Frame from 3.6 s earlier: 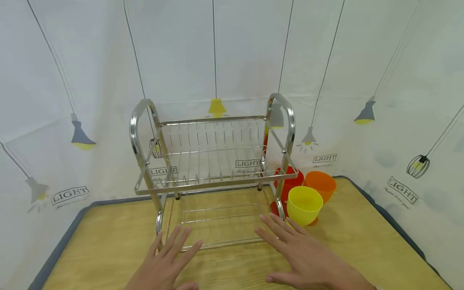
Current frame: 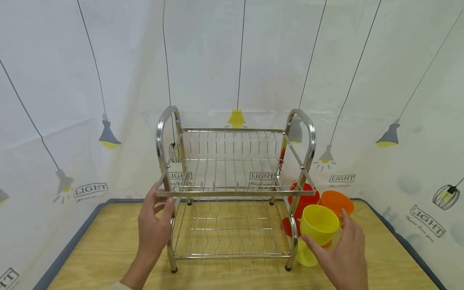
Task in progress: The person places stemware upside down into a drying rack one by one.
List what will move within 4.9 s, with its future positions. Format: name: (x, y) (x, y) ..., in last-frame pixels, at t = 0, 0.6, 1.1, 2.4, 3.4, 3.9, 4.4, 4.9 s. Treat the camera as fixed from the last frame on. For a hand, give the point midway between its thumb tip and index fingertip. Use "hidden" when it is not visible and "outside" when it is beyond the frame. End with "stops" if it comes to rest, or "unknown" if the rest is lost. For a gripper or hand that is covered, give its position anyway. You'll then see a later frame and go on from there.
yellow plastic goblet: (316, 232) (316, 232) (316, 232) (308, 228) (302, 237) (282, 239) (276, 241) (269, 239)
right hand: (319, 219) (320, 221) (319, 222) (320, 213) (311, 210) (296, 210) (287, 210) (279, 208)

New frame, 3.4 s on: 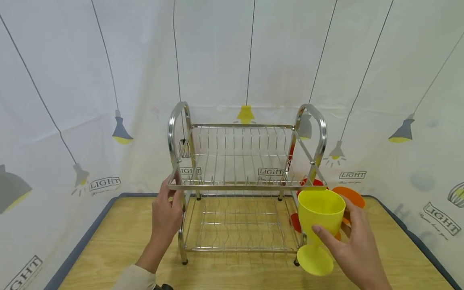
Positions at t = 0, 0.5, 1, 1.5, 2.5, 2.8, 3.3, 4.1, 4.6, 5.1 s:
yellow plastic goblet: (320, 226) (303, 230) (293, 230) (286, 229) (269, 226) (265, 225) (261, 226) (256, 223) (254, 217) (251, 215)
left hand: (182, 179) (182, 179) (183, 179) (182, 179) (183, 180) (182, 181) (182, 193) (196, 199) (214, 201) (227, 205)
right hand: (321, 206) (306, 206) (297, 206) (288, 204) (273, 202) (269, 203) (264, 203) (260, 208) (256, 211) (253, 212)

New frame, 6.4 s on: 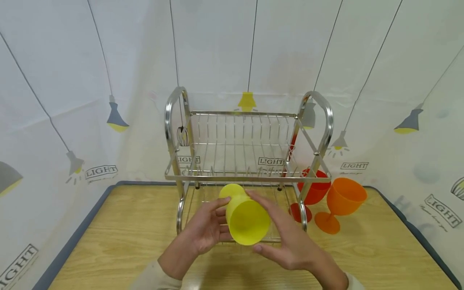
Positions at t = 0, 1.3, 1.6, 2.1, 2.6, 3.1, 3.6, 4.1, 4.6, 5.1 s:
yellow plastic goblet: (244, 216) (238, 210) (237, 211) (248, 220) (251, 219) (252, 218) (258, 220) (265, 221) (275, 215) (286, 204)
left hand: (236, 201) (238, 207) (241, 208) (247, 211) (247, 210) (247, 214) (235, 214) (215, 202) (197, 192) (188, 183)
right hand: (251, 215) (252, 212) (251, 212) (251, 213) (250, 213) (249, 213) (257, 215) (265, 216) (273, 217) (276, 214)

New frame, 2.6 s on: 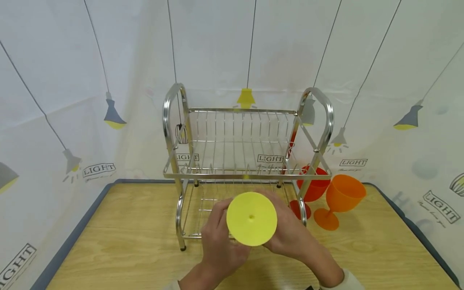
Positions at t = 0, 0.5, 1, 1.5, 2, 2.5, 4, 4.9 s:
yellow plastic goblet: (251, 217) (251, 216) (258, 218) (265, 219) (275, 213) (287, 201) (312, 155) (292, 126)
left hand: (247, 208) (247, 212) (235, 212) (214, 200) (196, 191) (187, 181) (181, 173) (181, 173)
right hand: (250, 210) (249, 211) (256, 213) (264, 214) (273, 215) (277, 212) (298, 165) (288, 133)

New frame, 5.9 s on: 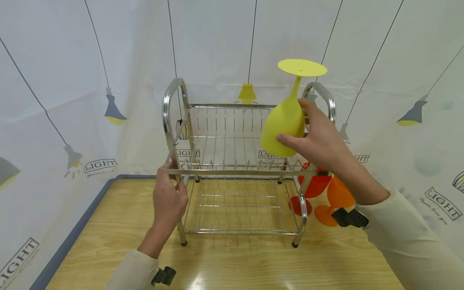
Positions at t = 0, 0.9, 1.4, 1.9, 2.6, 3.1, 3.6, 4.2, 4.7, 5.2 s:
yellow plastic goblet: (289, 115) (282, 125) stops
right hand: (284, 120) (280, 128) (281, 131) (280, 126) (291, 122) (310, 129) (318, 139) (329, 150) (339, 165) (331, 180)

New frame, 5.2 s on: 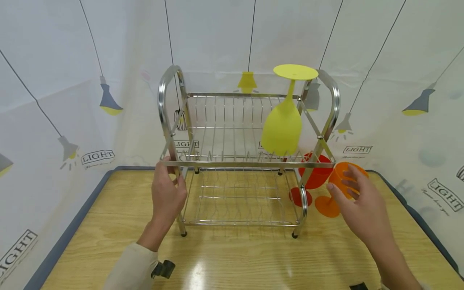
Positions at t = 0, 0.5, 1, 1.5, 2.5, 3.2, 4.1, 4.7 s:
right hand: (333, 172) (334, 182) (345, 186) (355, 188) (344, 180) (351, 175) (351, 178) (345, 185)

